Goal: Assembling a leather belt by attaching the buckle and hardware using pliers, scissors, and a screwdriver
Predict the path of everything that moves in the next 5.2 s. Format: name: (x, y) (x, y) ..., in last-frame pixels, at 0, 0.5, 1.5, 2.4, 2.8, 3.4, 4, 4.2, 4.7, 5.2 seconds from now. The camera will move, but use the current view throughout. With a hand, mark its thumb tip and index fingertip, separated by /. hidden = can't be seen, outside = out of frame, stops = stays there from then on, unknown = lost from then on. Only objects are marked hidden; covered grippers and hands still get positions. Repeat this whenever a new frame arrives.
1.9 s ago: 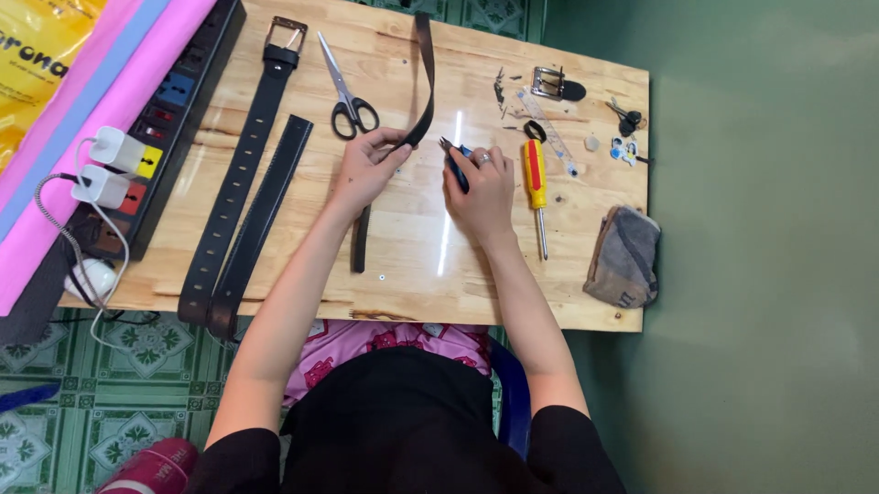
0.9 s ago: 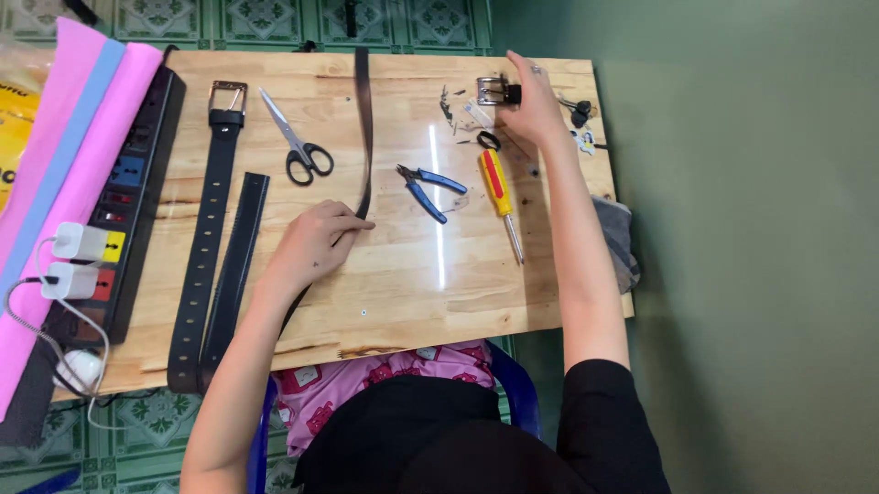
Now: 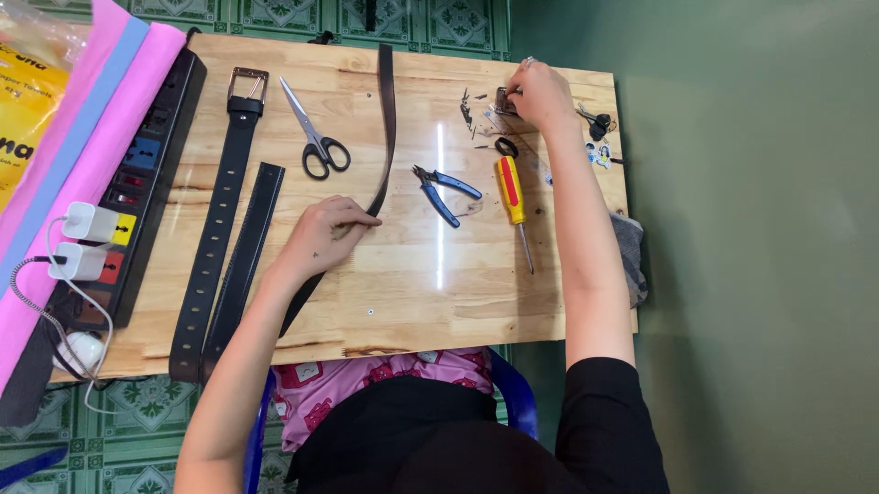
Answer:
narrow black leather strap: (387, 165) (380, 172) (363, 268) (298, 292) (294, 287) (283, 269) (299, 224) (301, 213) (305, 215) (335, 207)
left hand: (364, 225)/(379, 226) (371, 244)/(385, 223) outside outside outside (323, 426)/(321, 421) (388, 294)/(390, 295) (397, 267)/(393, 269) (403, 251)/(402, 256) (404, 206)/(416, 213)
right hand: (512, 94)/(508, 93) (418, 74)/(398, 61) (373, 81)/(366, 84) (372, 82)/(392, 108) (502, 78)/(493, 76) (509, 96)/(506, 97) (515, 97)/(512, 95) (525, 97)/(511, 103) (520, 97)/(514, 99) (449, 186)/(448, 184)

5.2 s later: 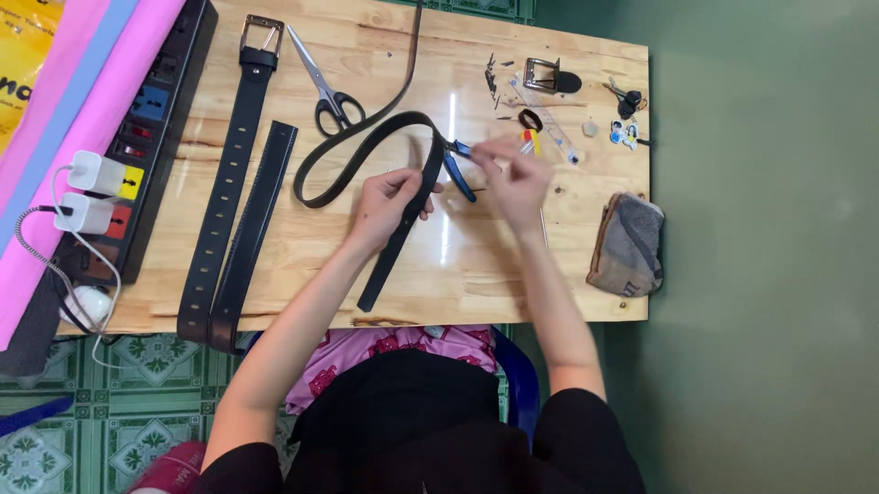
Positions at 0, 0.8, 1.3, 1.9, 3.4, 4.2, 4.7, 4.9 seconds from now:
narrow black leather strap: (350, 167) (351, 142) (346, 138) (355, 143) (368, 146) (375, 145) (379, 144) (413, 108)
left hand: (423, 171)/(435, 179) (423, 181)/(427, 179) (419, 179)/(424, 177) (416, 179)/(424, 177) (422, 193)/(432, 182) (415, 196)/(425, 184) stops
right hand: (472, 153)/(471, 150) (431, 183)/(432, 184) (423, 187)/(427, 187) (432, 183)/(432, 177) (431, 190)/(434, 174) (425, 193)/(431, 177) (433, 192)/(438, 179) (424, 189)/(431, 170)

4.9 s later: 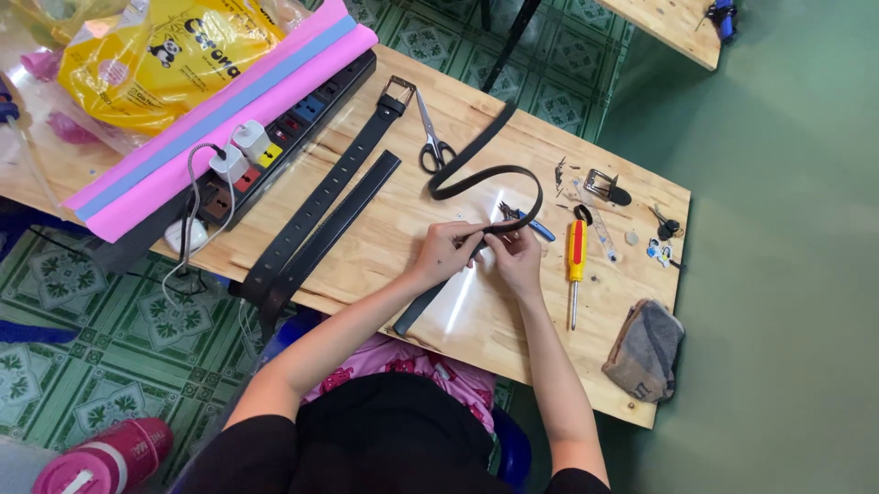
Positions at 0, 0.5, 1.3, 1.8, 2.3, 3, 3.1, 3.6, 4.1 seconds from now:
narrow black leather strap: (501, 169) (542, 182) (509, 208) (513, 204) (509, 212) (512, 213) (512, 211) (509, 206) (504, 210)
black-handled scissors: (431, 140) (431, 140) (437, 113) (412, 119) stops
wide black belt with buckle: (316, 206) (316, 206) (316, 206) (316, 206) (316, 206) (316, 206) (316, 206) (291, 240) (267, 251)
left hand: (481, 235)/(492, 222) (483, 236)/(486, 232) (446, 162)/(452, 136) (429, 154)/(438, 142) (495, 246)/(496, 226) (431, 282)/(436, 256) (392, 304)/(397, 289) (252, 329)/(231, 306) (230, 346)/(195, 353)

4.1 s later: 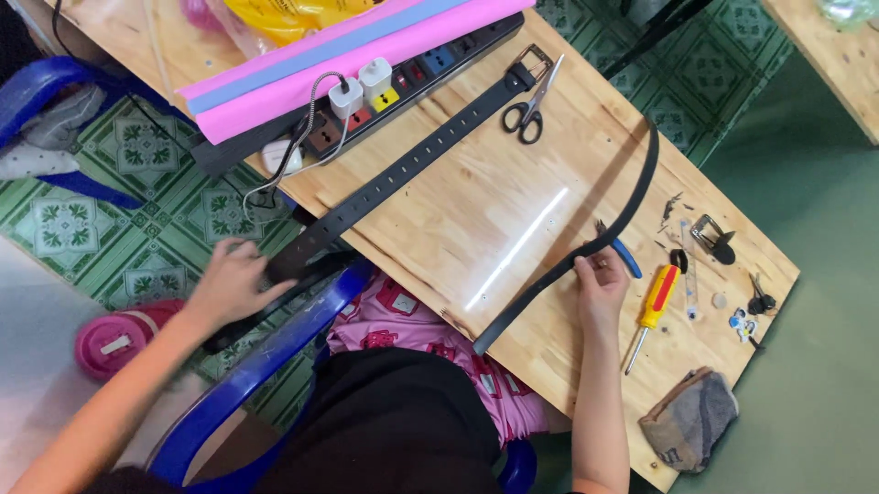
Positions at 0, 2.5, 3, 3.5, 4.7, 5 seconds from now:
wide black belt with buckle: (357, 206) (567, 72) (545, 86) (528, 102) (501, 99) (501, 99)
left hand: (294, 285)/(261, 281) outside (521, 148)/(578, 93) (493, 174)/(513, 140) (560, 254)/(575, 238) (600, 229)/(613, 215)
right hand: (578, 258)/(589, 244) (578, 260)/(588, 244) (581, 261)/(587, 246) (580, 263)/(589, 247) (583, 252)/(602, 235) (596, 225)/(615, 214)

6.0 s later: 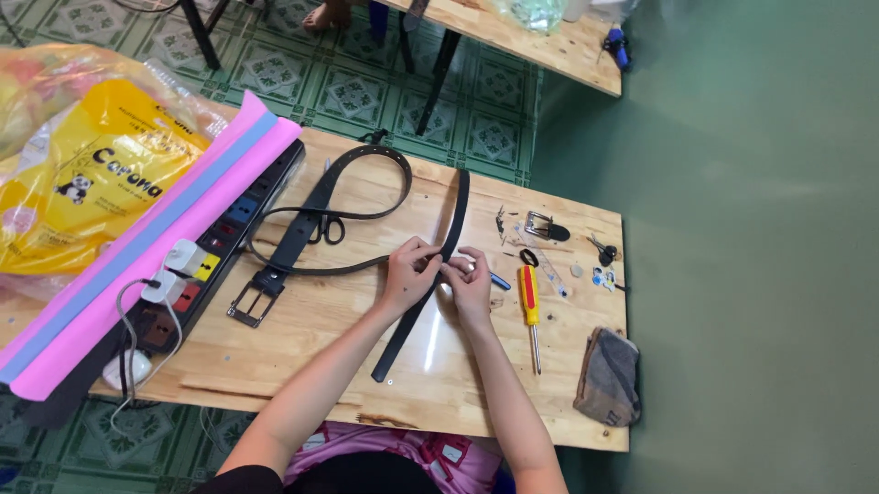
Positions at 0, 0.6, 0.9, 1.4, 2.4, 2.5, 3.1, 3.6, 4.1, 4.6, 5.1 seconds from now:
narrow black leather strap: (446, 252) (447, 250) (447, 253) (450, 253) (453, 260) (454, 260) (456, 263) (452, 265) (441, 258) (439, 257) (421, 254)
left hand: (437, 258)/(443, 247) (437, 257)/(445, 247) (437, 259)/(445, 250) (440, 263)/(449, 252) (438, 275)/(448, 261) (438, 275)/(449, 262) (441, 271)/(451, 265) (439, 273)/(450, 260) (435, 259)/(439, 240) (436, 256)/(440, 240) (433, 257)/(424, 234)
right hand: (443, 266)/(460, 248) (444, 264)/(446, 257) (445, 264)/(448, 259) (446, 266)/(446, 262) (449, 270)/(458, 267) (449, 270)/(458, 268) (449, 269)/(459, 277) (448, 270)/(454, 278) (465, 266)/(462, 262) (454, 265)/(457, 263) (448, 268)/(454, 263)

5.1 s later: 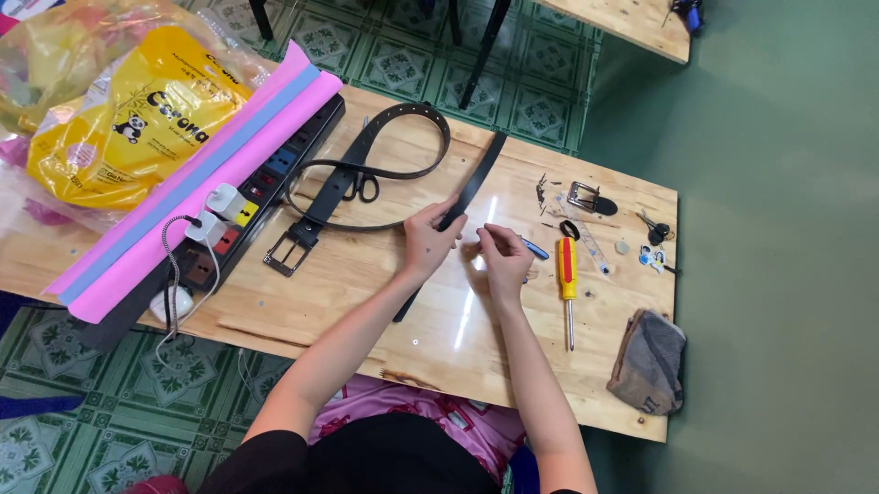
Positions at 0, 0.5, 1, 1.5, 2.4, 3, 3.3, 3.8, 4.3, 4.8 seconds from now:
narrow black leather strap: (452, 214) (471, 218) (475, 219) (477, 222) (456, 215) (472, 219) (483, 221) stops
tiny metal screw: (479, 229) (483, 228) (480, 226) (481, 227) (500, 226) (484, 227) (483, 228) (483, 230) hidden hidden
left hand: (464, 217)/(456, 193) (469, 216)/(473, 210) (471, 215)/(477, 212) (471, 221)/(476, 218) (459, 205)/(457, 199) (479, 230)/(475, 210) (476, 236)/(477, 221) stops
right hand: (479, 231)/(485, 226) (484, 230)/(485, 223) (487, 229)/(485, 222) (486, 228)/(486, 224) (505, 227)/(508, 222) (487, 229)/(489, 223) (485, 231)/(486, 224) (485, 230)/(485, 225) (485, 233)/(502, 213) (482, 229)/(483, 225)

